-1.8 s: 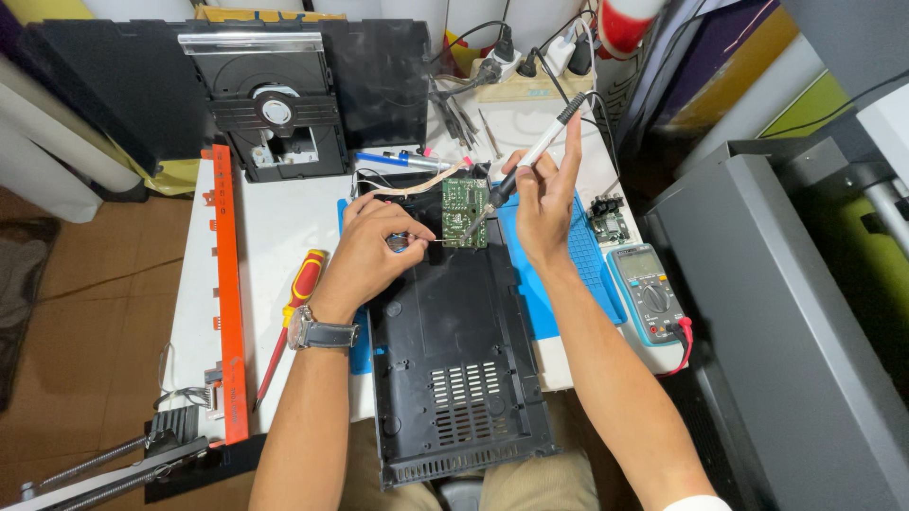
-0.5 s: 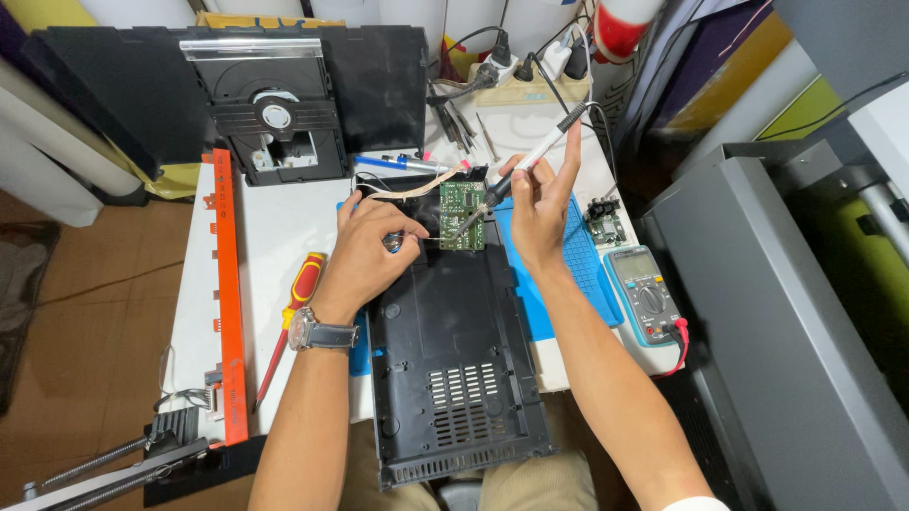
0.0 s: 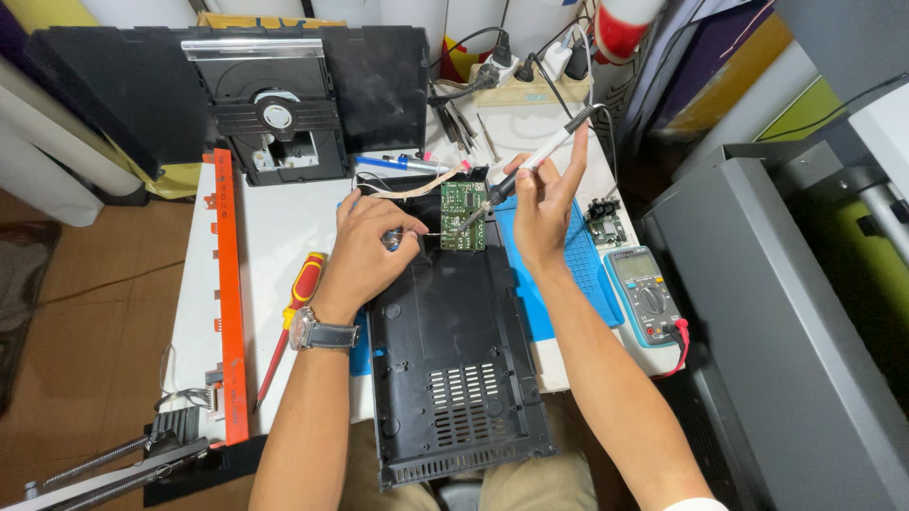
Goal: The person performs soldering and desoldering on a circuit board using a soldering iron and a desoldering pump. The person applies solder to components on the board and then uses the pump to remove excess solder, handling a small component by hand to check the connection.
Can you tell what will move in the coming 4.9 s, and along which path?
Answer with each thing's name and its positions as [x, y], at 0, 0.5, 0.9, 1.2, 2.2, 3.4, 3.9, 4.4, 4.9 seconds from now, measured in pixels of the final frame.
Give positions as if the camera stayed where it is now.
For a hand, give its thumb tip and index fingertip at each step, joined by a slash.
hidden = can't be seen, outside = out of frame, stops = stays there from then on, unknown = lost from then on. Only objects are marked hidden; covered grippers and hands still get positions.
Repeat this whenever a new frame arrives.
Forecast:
white and black soldering iron: [530, 166] [556, 164] [556, 164] [558, 165] [551, 164] [538, 170] [541, 177] [539, 180] [538, 184]
blue and yellow solder wire spool: [392, 240] [380, 208] [400, 246] stops
blue and silver desoldering pump: [403, 165] [403, 165] [403, 165] [403, 165] [424, 158] [371, 183] [378, 194] [385, 206] [382, 222]
left hand: [412, 235]/[419, 236] [387, 216]/[396, 194] [425, 259]/[413, 225] [403, 198]/[401, 184] [396, 164]/[394, 148] [369, 173]/[370, 158] [383, 190]/[369, 173] [385, 197]/[361, 180] [383, 216]/[355, 201]
right hand: [524, 173]/[584, 125] [558, 164]/[618, 134] [558, 164]/[617, 136] [559, 165]/[614, 138] [560, 162]/[591, 144] [531, 174]/[580, 138] [533, 182]/[582, 146] stops

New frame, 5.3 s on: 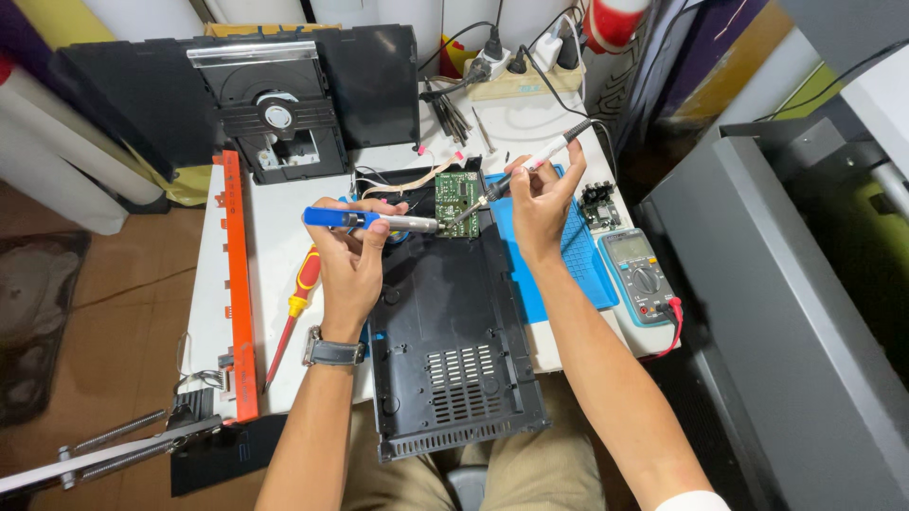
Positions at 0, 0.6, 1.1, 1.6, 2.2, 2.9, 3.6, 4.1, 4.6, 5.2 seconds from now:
white and black soldering iron: [525, 169] [523, 166] [525, 167] [546, 158] [539, 163] [537, 164] [527, 171] [530, 175] stops
blue and silver desoldering pump: [374, 221] [379, 224] [391, 227] [304, 155] [298, 141] [351, 167] [368, 200] [364, 209] [372, 218] [377, 219]
left hand: [382, 219]/[351, 206] [389, 226]/[358, 208] [401, 232]/[367, 216] [267, 144]/[278, 123] [267, 130]/[290, 141] [341, 160]/[338, 139] [363, 195]/[355, 182] [366, 207]/[343, 188] [378, 216]/[353, 203] [384, 218]/[360, 205]
right hand: [519, 172]/[567, 137] [517, 171]/[565, 137] [516, 171]/[564, 136] [544, 157]/[583, 132] [541, 161]/[576, 135] [531, 169]/[572, 125] [522, 174]/[559, 130] [523, 179]/[558, 140] stops

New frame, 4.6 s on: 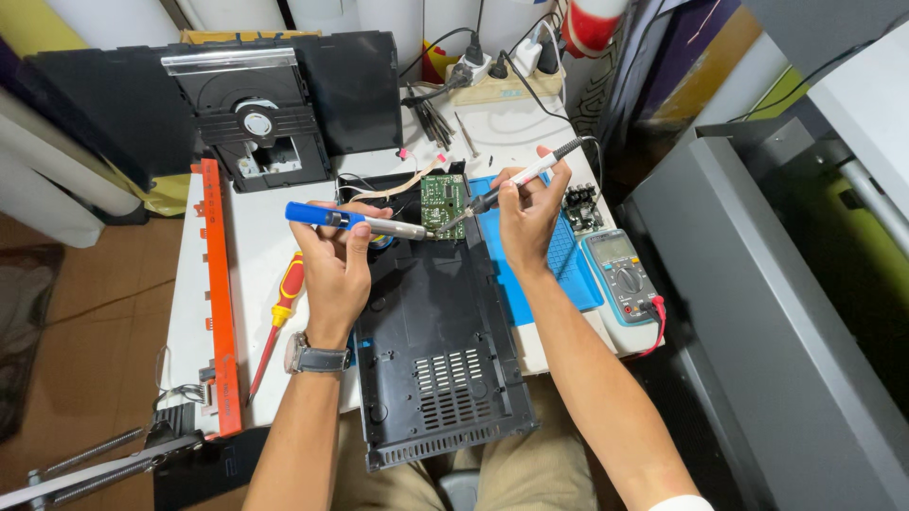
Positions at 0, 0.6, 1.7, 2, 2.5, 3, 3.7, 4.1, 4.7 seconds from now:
white and black soldering iron: [516, 180] [517, 181] [531, 174] [530, 177] [531, 177] [527, 174] [545, 163] [546, 149] [570, 148]
blue and silver desoldering pump: [358, 223] [363, 224] [283, 154] [294, 144] [298, 157] [339, 165] [346, 207] [420, 176] [464, 208]
green circuit board: [443, 207] [443, 207] [443, 207] [443, 207] [443, 207] [443, 207] [443, 207] [447, 201] [480, 224]
left hand: [364, 221]/[338, 208] [370, 223]/[345, 210] [270, 152]/[260, 135] [215, 154]/[271, 136] [281, 156]/[283, 155] [340, 165]/[327, 144] [345, 191]/[339, 173] [469, 219]/[412, 189] [470, 256]/[455, 210]
right hand: [506, 186]/[539, 151] [508, 186]/[540, 152] [525, 173]/[562, 146] [527, 177]/[562, 150] [528, 178]/[561, 149] [523, 176]/[565, 135] [544, 156]/[558, 153] [559, 155]/[554, 146] [582, 154]/[575, 143]

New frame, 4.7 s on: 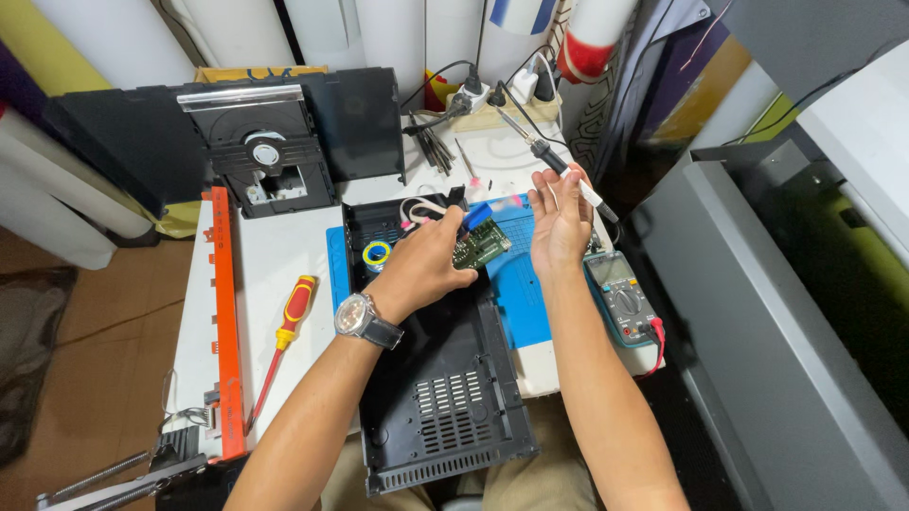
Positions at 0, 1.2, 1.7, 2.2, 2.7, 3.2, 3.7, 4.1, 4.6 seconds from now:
white and black soldering iron: [565, 172] [549, 186] [554, 179] [554, 182] [519, 194] [494, 217] stops
blue and silver desoldering pump: [463, 230] [371, 233] [444, 239] [414, 234] [344, 237] [321, 222] [316, 228] [317, 234] [320, 235]
green circuit board: [479, 246] [481, 260] [466, 261] [437, 267] stops
left hand: [469, 276]/[454, 231] [383, 204]/[382, 204] [454, 292]/[435, 244] [419, 300]/[402, 252] [336, 210]/[341, 204] [294, 217]/[306, 198] [297, 226]/[298, 207] [303, 231]/[303, 212] [305, 230]/[307, 215]
right hand: [577, 178]/[571, 167] [556, 181]/[548, 171] [566, 180]/[559, 169] [563, 179]/[556, 169] [540, 183]/[526, 180] [494, 202]/[493, 207] [490, 205]/[493, 210] stops

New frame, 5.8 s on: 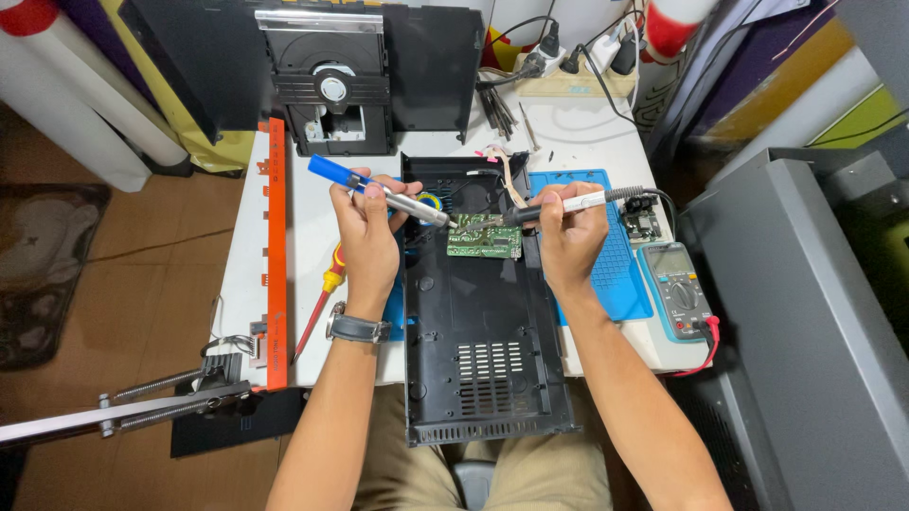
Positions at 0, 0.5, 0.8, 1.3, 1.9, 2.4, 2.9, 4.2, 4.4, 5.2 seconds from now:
white and black soldering iron: [554, 209] [556, 207] [555, 207] [554, 207] [556, 206] [563, 205] [564, 203] [549, 163] [543, 130] [556, 119]
blue and silver desoldering pump: [379, 192] [373, 198] [373, 198] [379, 199] [388, 196] [336, 182] [279, 165] [347, 149] [356, 139] [371, 150]
left hand: [371, 185]/[371, 173] [363, 191]/[363, 180] [366, 193]/[366, 182] [375, 195]/[374, 185] [389, 194]/[381, 182] [235, 181]/[323, 179] [265, 151]/[285, 158] [292, 132]/[312, 139] [312, 126]/[319, 131] [317, 139]/[335, 143]
right hand: [550, 195]/[560, 198] [551, 194]/[563, 197] [550, 193]/[560, 197] [550, 192]/[560, 197] [554, 191]/[562, 195] [564, 194]/[570, 192] [566, 190]/[575, 190] [543, 179]/[546, 160] [500, 159]/[528, 134] [509, 151]/[545, 125]

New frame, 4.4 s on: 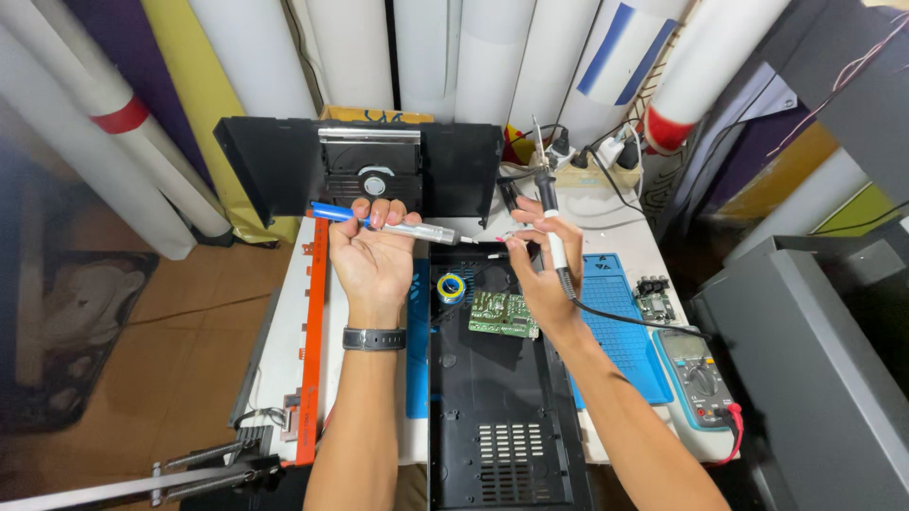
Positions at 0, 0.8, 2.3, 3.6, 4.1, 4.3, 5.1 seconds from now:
white and black soldering iron: [551, 216] [563, 206] [582, 256] [554, 271] stops
blue and silver desoldering pump: [389, 224] [401, 233] [405, 249] [396, 265] stops
left hand: [353, 215]/[359, 218] [356, 224]/[371, 227] [394, 245]/[398, 223] [389, 262]/[385, 245] [397, 264]/[391, 247] stops
right hand: [514, 240]/[538, 219] [522, 232]/[553, 211] [585, 247]/[585, 245] [550, 264]/[557, 260] stops

